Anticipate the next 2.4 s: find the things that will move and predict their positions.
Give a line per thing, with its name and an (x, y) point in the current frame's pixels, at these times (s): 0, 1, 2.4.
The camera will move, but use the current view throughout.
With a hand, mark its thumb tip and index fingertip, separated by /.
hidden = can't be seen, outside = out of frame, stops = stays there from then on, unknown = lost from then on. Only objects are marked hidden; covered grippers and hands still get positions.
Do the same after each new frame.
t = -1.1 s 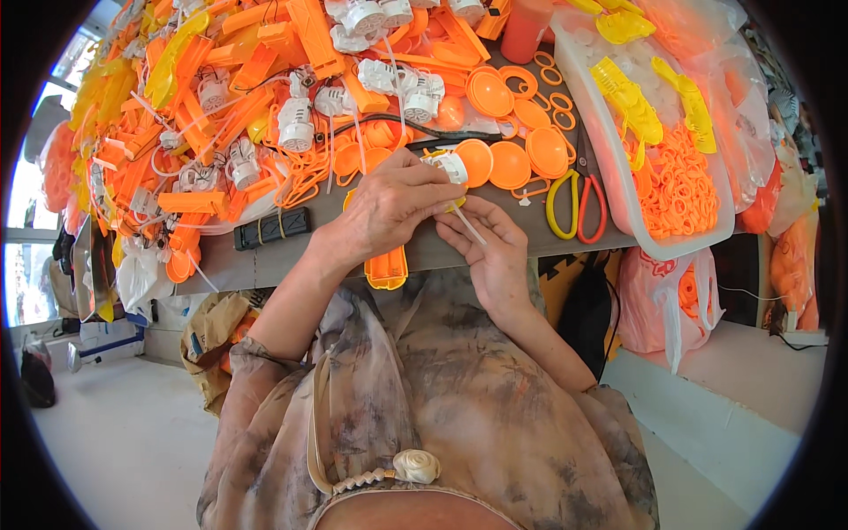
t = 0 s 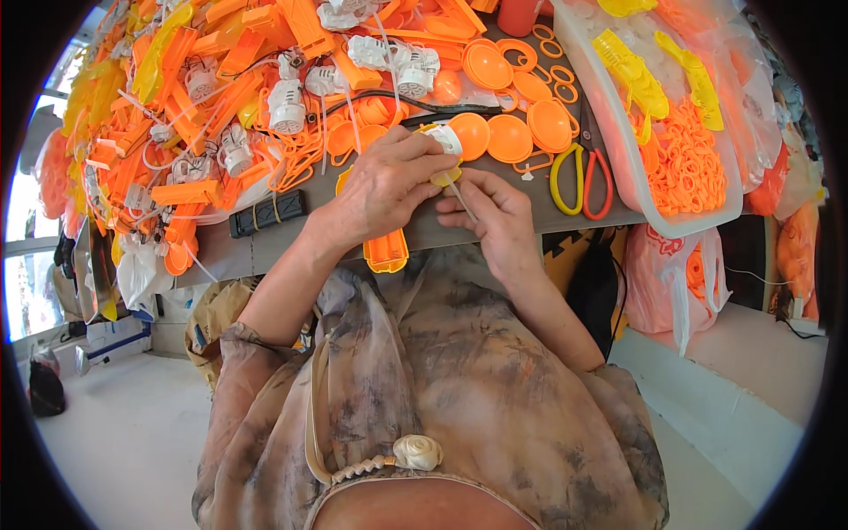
yellow and orange toy bubble gun assembly with white motor and tube: (399, 189) (411, 162) (407, 178)
left hand: (432, 187)/(453, 162) (437, 187)/(461, 160) (403, 228)/(384, 168)
right hand: (465, 187)/(450, 172) (503, 215)/(512, 179) (448, 218)/(442, 203)

